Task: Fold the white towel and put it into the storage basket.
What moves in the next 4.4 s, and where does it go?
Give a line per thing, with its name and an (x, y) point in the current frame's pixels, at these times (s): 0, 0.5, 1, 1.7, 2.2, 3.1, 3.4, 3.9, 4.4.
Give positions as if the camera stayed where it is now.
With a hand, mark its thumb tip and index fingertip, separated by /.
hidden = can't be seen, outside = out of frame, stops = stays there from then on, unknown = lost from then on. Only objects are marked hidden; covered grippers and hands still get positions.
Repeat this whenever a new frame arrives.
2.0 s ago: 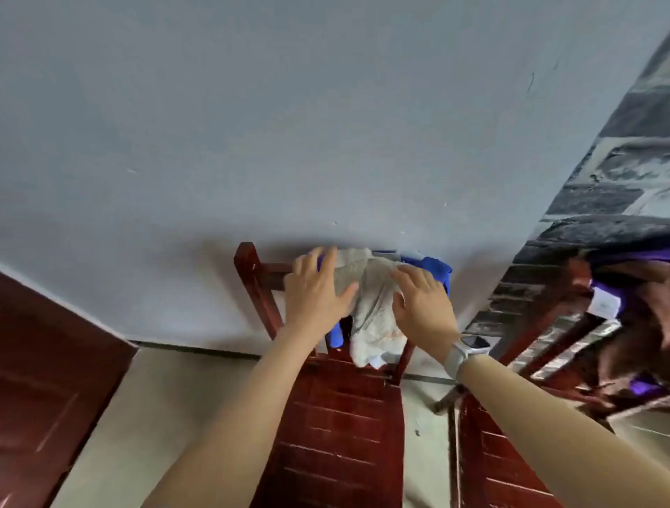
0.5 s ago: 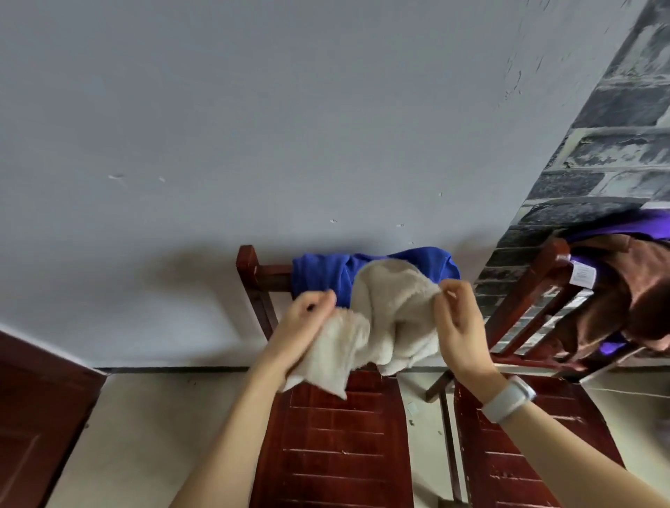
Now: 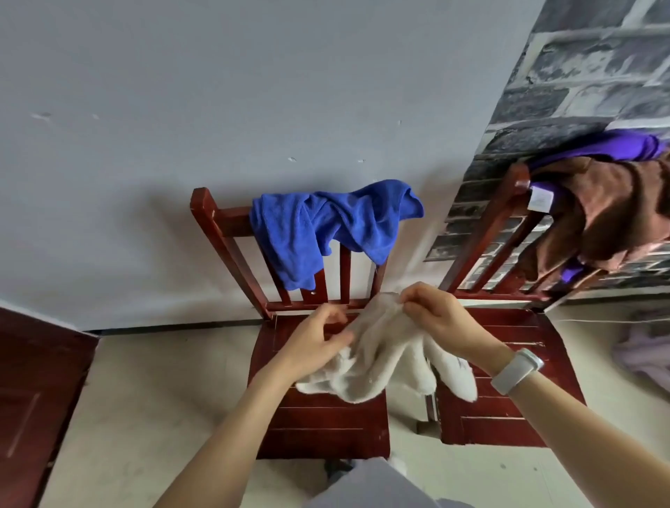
white towel: (383, 351) (412, 352) (367, 343) (364, 352) (382, 374) (320, 470) (311, 393) (319, 384) (319, 383)
left hand: (354, 332)/(351, 310) (414, 286)/(401, 304) (323, 265)/(324, 279) (322, 323)/(317, 324) (331, 368)/(310, 364) (253, 445)/(253, 438) (254, 354)/(252, 344) (269, 417)/(256, 414) (262, 412)/(262, 416)
right hand: (404, 304)/(397, 305) (446, 330)/(446, 311) (393, 339)/(398, 346) (425, 317)/(435, 335) (462, 340)/(456, 337) (405, 446)/(406, 453) (383, 350)/(380, 336) (372, 422)/(379, 426) (385, 432)/(381, 439)

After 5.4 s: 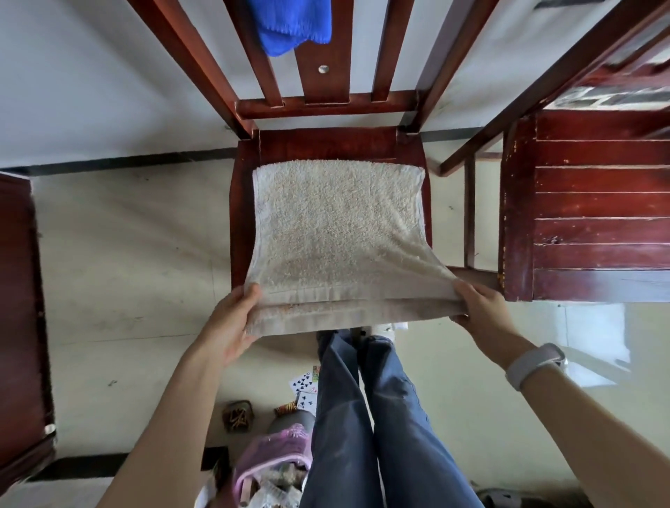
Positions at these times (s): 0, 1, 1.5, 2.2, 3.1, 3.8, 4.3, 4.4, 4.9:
white towel: (343, 246) (346, 267) (348, 271) (345, 274) (368, 270) (375, 228) (404, 280) (408, 280) (395, 257)
left hand: (263, 284)/(276, 287) (259, 304)/(259, 310) (264, 299)/(267, 300) (241, 314)/(237, 300) (202, 301)/(199, 281) (198, 298)/(184, 253) (198, 272)/(198, 249) (196, 275)/(192, 255) (185, 276)/(172, 222)
right hand: (453, 281)/(444, 291) (469, 288)/(467, 294) (467, 279)/(474, 290) (479, 284)/(469, 277) (533, 239)/(521, 218) (659, 142)/(626, 137) outside/(658, 159) outside/(668, 157) outside/(669, 153)

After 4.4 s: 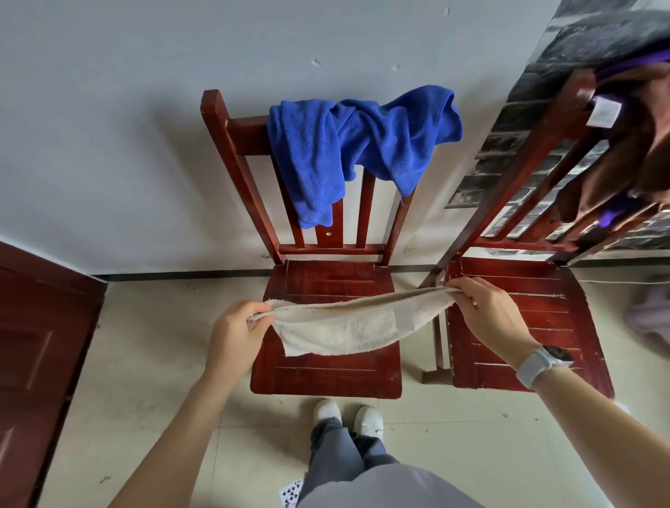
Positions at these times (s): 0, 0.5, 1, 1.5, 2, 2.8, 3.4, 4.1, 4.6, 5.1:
white towel: (352, 323) (346, 312) (345, 323) (351, 334) (356, 340) (366, 321) (349, 313) (330, 361) (328, 319) (328, 322)
left hand: (269, 315)/(267, 308) (266, 314)/(265, 294) (254, 315)/(263, 303) (263, 333)/(263, 330) (264, 327)/(267, 329) (274, 319)/(277, 313) (255, 306)/(257, 300) (254, 316)/(257, 313) (271, 272)/(272, 268) (271, 310)/(267, 309)
right hand: (454, 289)/(446, 281) (455, 290)/(444, 279) (456, 295)/(452, 294) (449, 309)/(443, 301) (460, 293)/(452, 289) (468, 282)/(458, 275) (458, 293)/(450, 284) (409, 305)/(403, 299) (391, 268)/(389, 266) (393, 306)/(392, 307)

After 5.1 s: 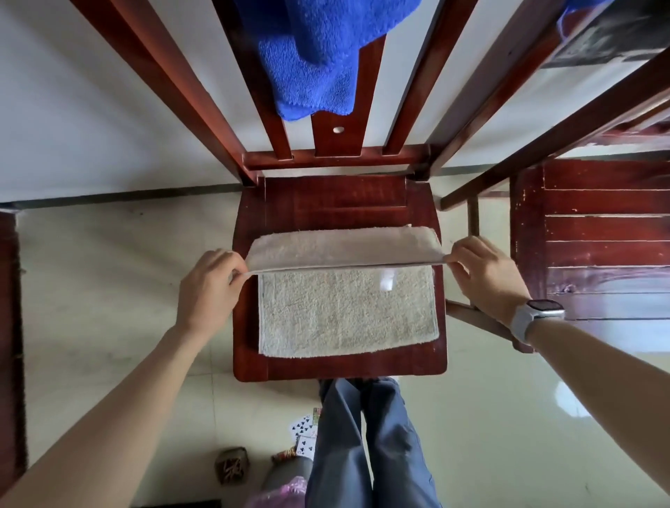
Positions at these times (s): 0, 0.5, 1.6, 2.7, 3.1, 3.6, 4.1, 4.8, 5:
white towel: (347, 291) (348, 303) (348, 309) (350, 307) (348, 307) (306, 313) (300, 318) (291, 316) (290, 318)
left hand: (247, 275)/(240, 276) (258, 352)/(257, 358) (319, 312)/(320, 291) (331, 319)/(315, 284) (329, 323)/(310, 290) (270, 321)/(297, 314) (269, 338)/(280, 335) (254, 345)/(257, 343) (254, 344)/(250, 340)
right hand: (452, 257)/(451, 259) (449, 329)/(445, 329) (385, 314)/(378, 290) (428, 285)/(431, 287) (422, 293)/(427, 294) (309, 305)/(311, 279) (290, 263)/(298, 267) (255, 276)/(259, 266) (269, 271)/(260, 255)

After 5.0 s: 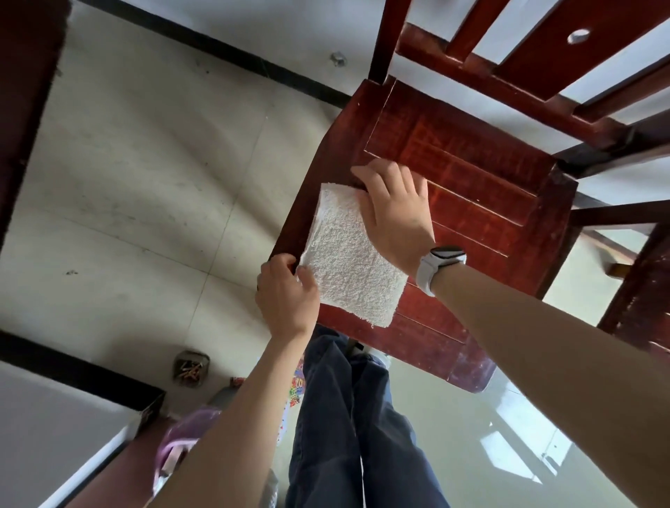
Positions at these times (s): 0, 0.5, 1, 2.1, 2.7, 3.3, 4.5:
white towel: (354, 257) (362, 252) (365, 255) outside outside hidden outside
left hand: (297, 266)/(292, 260) (346, 250)/(333, 214) (339, 227)/(313, 217) outside outside unknown
right hand: (364, 190)/(359, 168) (371, 256)/(368, 221) (408, 255)/(415, 252) outside outside unknown

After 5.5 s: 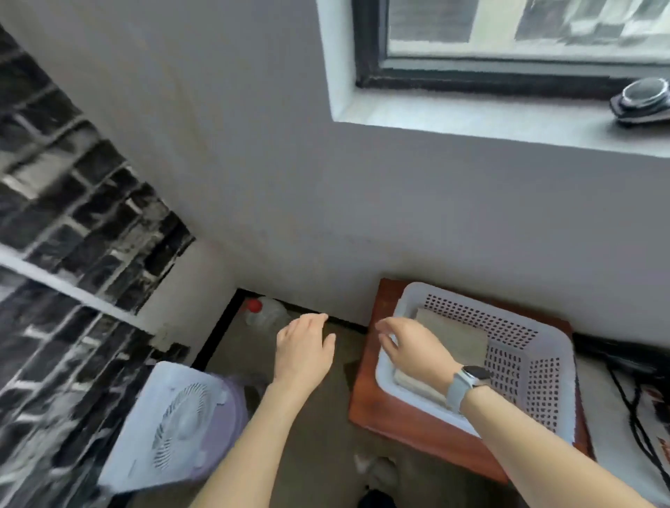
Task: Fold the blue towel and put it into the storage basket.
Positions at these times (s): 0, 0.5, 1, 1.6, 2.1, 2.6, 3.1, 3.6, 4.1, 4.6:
left hand: (332, 325)/(326, 303) outside unknown
right hand: (381, 329)/(375, 319) outside unknown

